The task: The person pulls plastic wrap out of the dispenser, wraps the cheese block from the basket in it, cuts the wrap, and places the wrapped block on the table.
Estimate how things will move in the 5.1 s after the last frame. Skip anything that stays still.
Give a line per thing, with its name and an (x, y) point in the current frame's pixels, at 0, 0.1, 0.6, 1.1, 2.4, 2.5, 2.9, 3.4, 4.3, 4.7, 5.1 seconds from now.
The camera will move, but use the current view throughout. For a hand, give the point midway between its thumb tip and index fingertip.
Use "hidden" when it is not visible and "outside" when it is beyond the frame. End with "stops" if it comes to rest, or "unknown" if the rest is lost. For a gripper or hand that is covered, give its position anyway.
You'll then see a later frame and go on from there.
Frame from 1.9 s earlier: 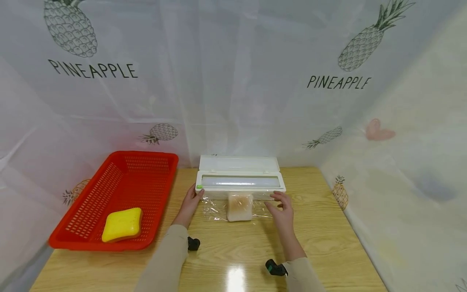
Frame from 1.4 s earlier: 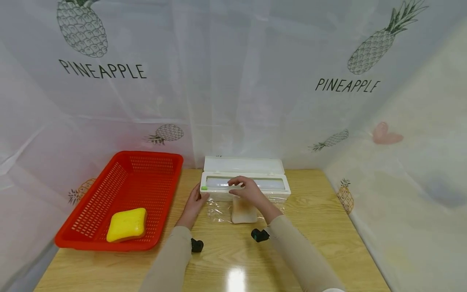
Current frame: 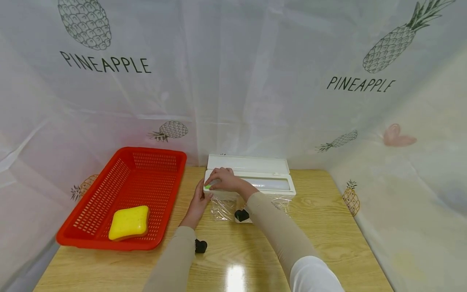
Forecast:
green cutter slider: (207, 187) (207, 187) (209, 187) (217, 186) (248, 187) (250, 187) (263, 188) (275, 189) (277, 189) (280, 190) (283, 190)
right hand: (207, 190) (208, 190) (210, 190) (216, 190) (248, 190) (250, 191) (263, 191) (276, 192) (274, 190) (279, 185) (288, 185)

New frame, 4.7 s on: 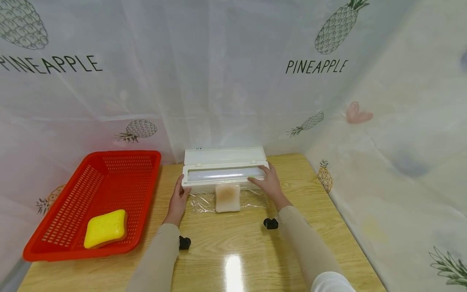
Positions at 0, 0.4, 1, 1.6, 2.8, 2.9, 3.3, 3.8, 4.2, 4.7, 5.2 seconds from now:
white toast-like block: (228, 198) (228, 198) (228, 198) (228, 198) (228, 198) (228, 198) (228, 198) (227, 199) (227, 198) (227, 202) (218, 200)
clear plastic wrap sheet: (228, 200) (228, 200) (228, 200) (228, 200) (228, 200) (228, 200) (228, 200) (225, 201) (225, 201) (225, 208) (218, 210)
green cutter slider: (256, 178) (259, 178) (264, 178) (268, 178) stops
right hand: (255, 174) (263, 172) (268, 173) (271, 175) (240, 185) (235, 186) (225, 188) (222, 191) (222, 193) (223, 198) (224, 192)

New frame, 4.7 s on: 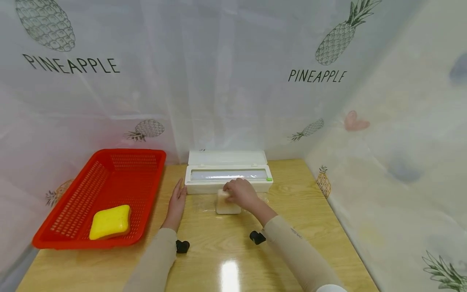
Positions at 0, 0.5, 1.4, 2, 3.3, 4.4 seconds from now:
white toast-like block: (228, 202) (220, 199) (199, 193) (214, 207) (220, 217) (218, 220)
clear plastic wrap sheet: (228, 203) (223, 201) (195, 193) (215, 215) (222, 222) (220, 226)
left hand: (181, 183) (189, 196) (190, 194) (205, 204) (205, 214) (210, 243)
right hand: (225, 197) (227, 191) (232, 204) (242, 219) (227, 238) (228, 244)

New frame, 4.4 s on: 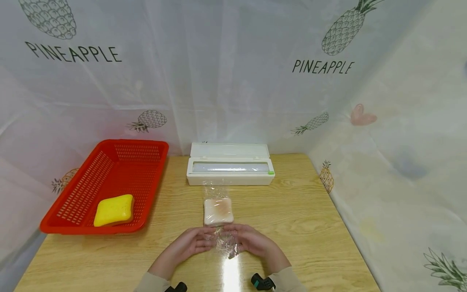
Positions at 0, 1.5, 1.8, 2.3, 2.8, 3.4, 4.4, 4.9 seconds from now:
white toast-like block: (218, 211) (218, 211) (218, 211) (218, 211) (219, 213) (218, 213) (207, 199) (213, 208)
clear plastic wrap sheet: (220, 218) (218, 206) (218, 205) (218, 207) (219, 207) (217, 207) (211, 198) (218, 215)
left hand: (210, 235) (205, 206) (204, 206) (199, 205) (217, 212) (210, 213) (196, 202) (206, 200)
right hand: (228, 236) (229, 206) (229, 206) (235, 203) (223, 211) (227, 209) (241, 209) (237, 208)

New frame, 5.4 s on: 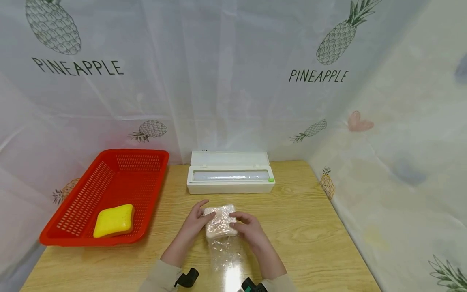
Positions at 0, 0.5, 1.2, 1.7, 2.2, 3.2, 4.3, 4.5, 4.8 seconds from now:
white toast-like block: (220, 222) (224, 211) stops
clear plastic wrap sheet: (223, 235) (225, 224) (224, 222) (224, 224) (223, 224) (224, 221) (227, 210) stops
left hand: (212, 210) (209, 227) (212, 236) (212, 245) (209, 240) (214, 226) (215, 207) (214, 207) (219, 213)
right hand: (230, 223) (234, 212) (235, 226) (231, 247) (231, 244) (231, 233) (237, 214) (238, 213) (231, 217)

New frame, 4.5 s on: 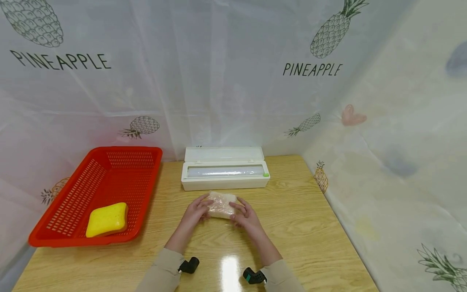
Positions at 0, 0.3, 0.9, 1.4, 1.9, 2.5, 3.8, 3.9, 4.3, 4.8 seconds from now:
white toast-like block: (222, 205) (221, 206) (220, 204) (221, 211) (219, 219) (219, 222) (293, 203) (296, 200) (300, 195) (301, 197)
clear plastic wrap sheet: (222, 206) (221, 206) (220, 204) (221, 211) (219, 219) (219, 222) (293, 203) (296, 200) (300, 195) (301, 197)
left hand: (209, 203) (214, 210) (216, 212) (213, 206) (213, 209) (208, 209) (198, 213) (197, 210) (196, 196) (196, 182)
right hand: (234, 209) (226, 213) (225, 212) (228, 204) (231, 203) (226, 210) (311, 201) (313, 199) (314, 196) (306, 195)

